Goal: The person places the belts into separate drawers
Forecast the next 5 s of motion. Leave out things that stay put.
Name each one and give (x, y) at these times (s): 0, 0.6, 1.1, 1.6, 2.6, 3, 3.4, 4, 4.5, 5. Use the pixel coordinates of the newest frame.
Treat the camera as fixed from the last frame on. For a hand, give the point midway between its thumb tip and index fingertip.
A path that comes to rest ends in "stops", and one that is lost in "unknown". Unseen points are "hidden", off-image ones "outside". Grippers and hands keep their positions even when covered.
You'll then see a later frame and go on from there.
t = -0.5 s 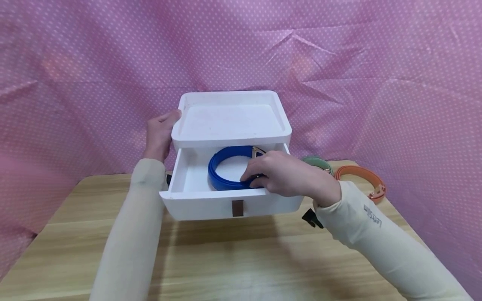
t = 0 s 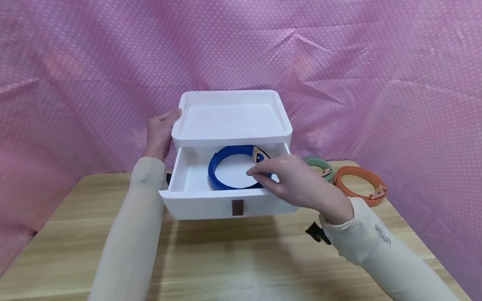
right hand: (249, 179) (248, 194) (237, 232) (237, 227) (228, 221) (228, 214) (227, 212) (226, 211) (226, 205) (227, 205)

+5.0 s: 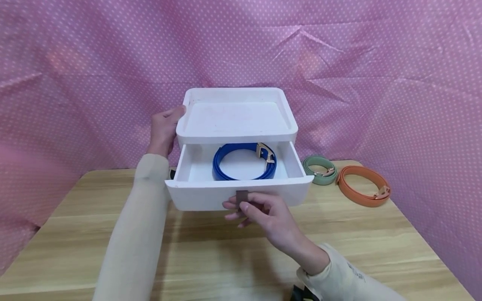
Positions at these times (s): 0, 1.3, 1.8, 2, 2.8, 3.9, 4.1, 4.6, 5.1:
white drawer with brown tab: (240, 185) (240, 182) (239, 182) (239, 183) (239, 179) (241, 179) (241, 178) (240, 175) (240, 174)
right hand: (230, 202) (230, 196) (231, 198) (229, 198) (229, 194) (230, 193) (232, 193) (231, 188) (230, 186)

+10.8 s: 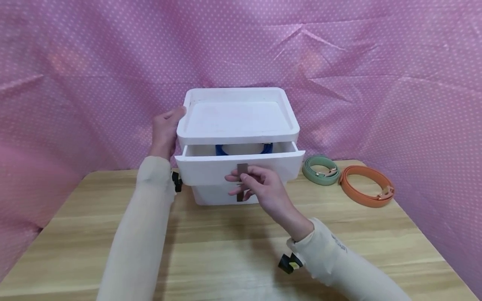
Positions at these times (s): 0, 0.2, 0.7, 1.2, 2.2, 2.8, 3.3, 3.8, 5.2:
right hand: (233, 174) (233, 173) (232, 172) (232, 169) (231, 166) (230, 164) (232, 165) (231, 162) (231, 157)

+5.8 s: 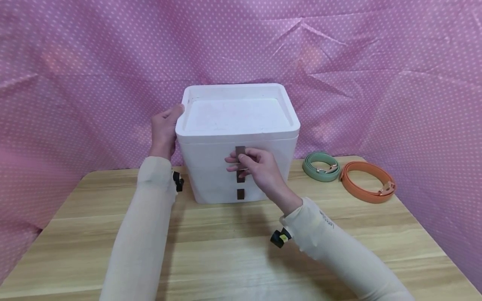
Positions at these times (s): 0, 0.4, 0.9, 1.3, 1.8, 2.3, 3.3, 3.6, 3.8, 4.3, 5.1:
right hand: (231, 155) (232, 162) (245, 182) (240, 186) (235, 183) (235, 181) (237, 186) (236, 189) stops

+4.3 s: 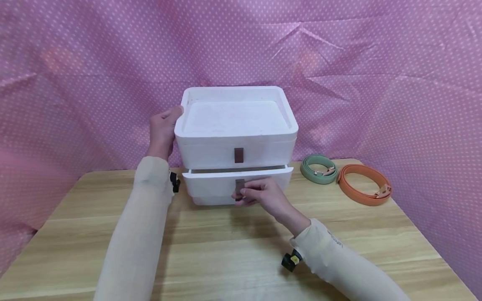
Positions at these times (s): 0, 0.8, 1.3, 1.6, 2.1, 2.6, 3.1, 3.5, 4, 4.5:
right hand: (235, 191) (233, 190) (233, 192) (234, 193) (235, 196) (234, 197) (234, 199) stops

